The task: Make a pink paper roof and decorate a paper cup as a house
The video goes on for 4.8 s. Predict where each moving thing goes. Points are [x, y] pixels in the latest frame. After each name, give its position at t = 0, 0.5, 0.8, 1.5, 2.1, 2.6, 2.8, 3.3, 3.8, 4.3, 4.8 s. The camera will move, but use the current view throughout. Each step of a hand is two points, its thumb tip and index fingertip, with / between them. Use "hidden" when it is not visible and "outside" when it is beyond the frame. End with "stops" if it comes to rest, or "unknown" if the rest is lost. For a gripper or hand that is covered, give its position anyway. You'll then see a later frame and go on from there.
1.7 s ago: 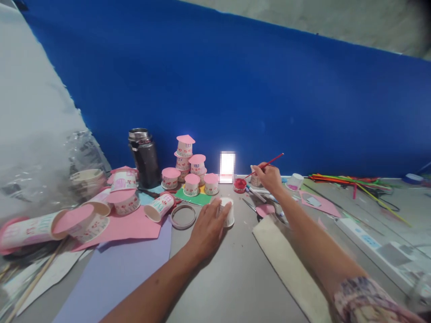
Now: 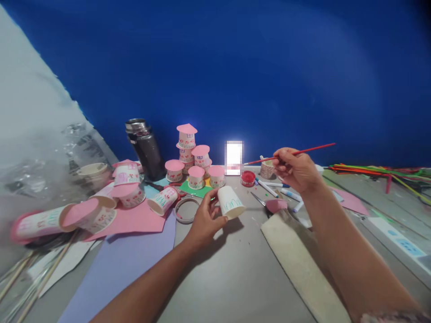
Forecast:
long red paintbrush: [290, 154] [293, 146] [281, 183] [279, 195] [283, 199] [284, 201] [284, 202] [284, 202] [285, 202] [289, 199] [289, 199]
white paper cup with drawn grass, no roof: [230, 203] [235, 206] [232, 212] [229, 217] stops
left hand: [227, 218]/[222, 192] [230, 223]/[228, 195] [236, 227]/[232, 195] [242, 237]/[228, 191] [245, 237]/[227, 189] [244, 237]/[227, 188] stops
right hand: [279, 151]/[276, 157] [283, 139]/[277, 155] [281, 171]/[275, 179] [275, 189]/[273, 197] [270, 195]/[267, 203] [268, 199]/[265, 206] [267, 199]/[265, 207] [267, 200]/[264, 207] [266, 200]/[264, 208] [272, 197]/[268, 205] [271, 197]/[267, 205]

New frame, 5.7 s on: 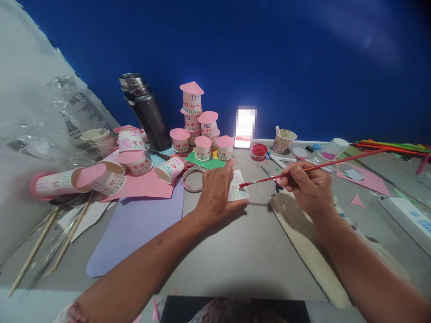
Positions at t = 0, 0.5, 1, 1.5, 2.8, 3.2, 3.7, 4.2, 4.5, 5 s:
long red paintbrush: [310, 169] [314, 168] [313, 169] [314, 168] [319, 167] [318, 166] [316, 167] [321, 166] stops
right hand: [291, 166]/[283, 174] [294, 165]/[286, 173] [293, 165]/[285, 175] [294, 164]/[286, 174] [299, 161]/[290, 171] [299, 161]/[290, 171] [297, 161]/[288, 172] [299, 161]/[291, 171] [300, 160]/[291, 171] [297, 162]/[288, 174]

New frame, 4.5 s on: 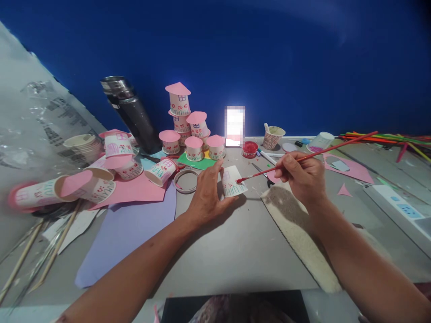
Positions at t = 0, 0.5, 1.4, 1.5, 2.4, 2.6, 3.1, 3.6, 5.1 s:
long red paintbrush: [304, 158] [303, 160] [308, 156] [307, 157] [309, 156] [309, 156] [305, 158] [308, 156] [313, 154]
left hand: [234, 196]/[223, 159] [234, 197]/[224, 159] [233, 197]/[223, 159] [233, 197]/[223, 159] [227, 195]/[230, 167] [224, 196]/[228, 169] [232, 195]/[229, 169] stops
right hand: [285, 155]/[278, 166] [282, 157]/[275, 169] [288, 153]/[281, 165] [287, 154]/[280, 165] [290, 152]/[282, 164] [289, 153]/[281, 165] [288, 153]/[280, 165] [290, 152]/[282, 164] [297, 150]/[286, 161]

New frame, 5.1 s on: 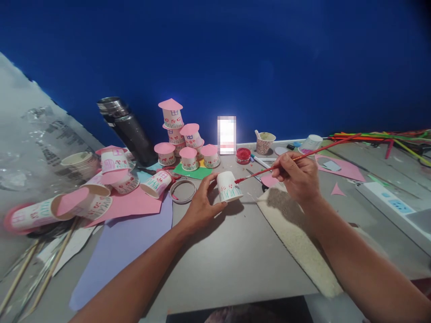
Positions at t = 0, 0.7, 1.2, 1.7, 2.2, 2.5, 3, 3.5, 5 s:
right hand: [282, 155]/[275, 166] [278, 157]/[272, 169] [280, 156]/[274, 167] [281, 156]/[274, 167] [282, 155]/[275, 166] [280, 156]/[274, 167] [283, 155]/[275, 166] [283, 155]/[275, 166] [291, 150]/[281, 161]

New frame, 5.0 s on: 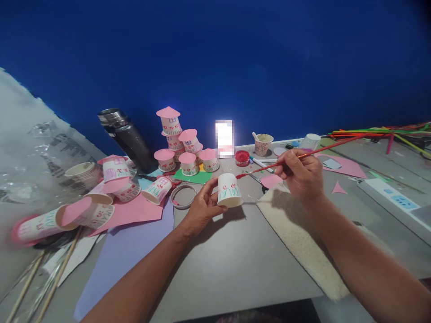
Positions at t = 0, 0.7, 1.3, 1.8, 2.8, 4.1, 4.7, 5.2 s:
long red paintbrush: [300, 157] [267, 201] [264, 201] [290, 160] [294, 170] [300, 164] stops
left hand: [229, 210]/[222, 178] [232, 213]/[224, 177] [228, 211]/[227, 180] [225, 206]/[220, 180] [230, 210]/[226, 185] stops
right hand: [286, 151]/[278, 162] [240, 207]/[237, 173] [243, 196]/[239, 172] [286, 154]/[272, 162] [260, 179]/[257, 183] [266, 171]/[263, 178] stops

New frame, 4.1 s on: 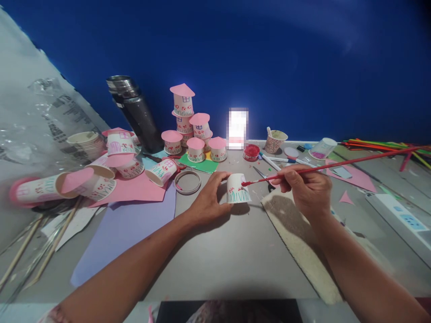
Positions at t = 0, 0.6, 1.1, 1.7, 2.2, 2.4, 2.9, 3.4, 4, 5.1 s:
long red paintbrush: [324, 167] [322, 168] [325, 167] [323, 168] [331, 163] [331, 163] [325, 165] [329, 164] [333, 164] [335, 163]
right hand: [283, 169]/[277, 175] [282, 170]/[276, 177] [284, 169]/[278, 176] [279, 172]/[275, 178] [295, 165]/[285, 173] [295, 165]/[286, 172] [292, 166]/[282, 174] [293, 165]/[284, 174] [295, 165]/[285, 173] [298, 164]/[288, 173]

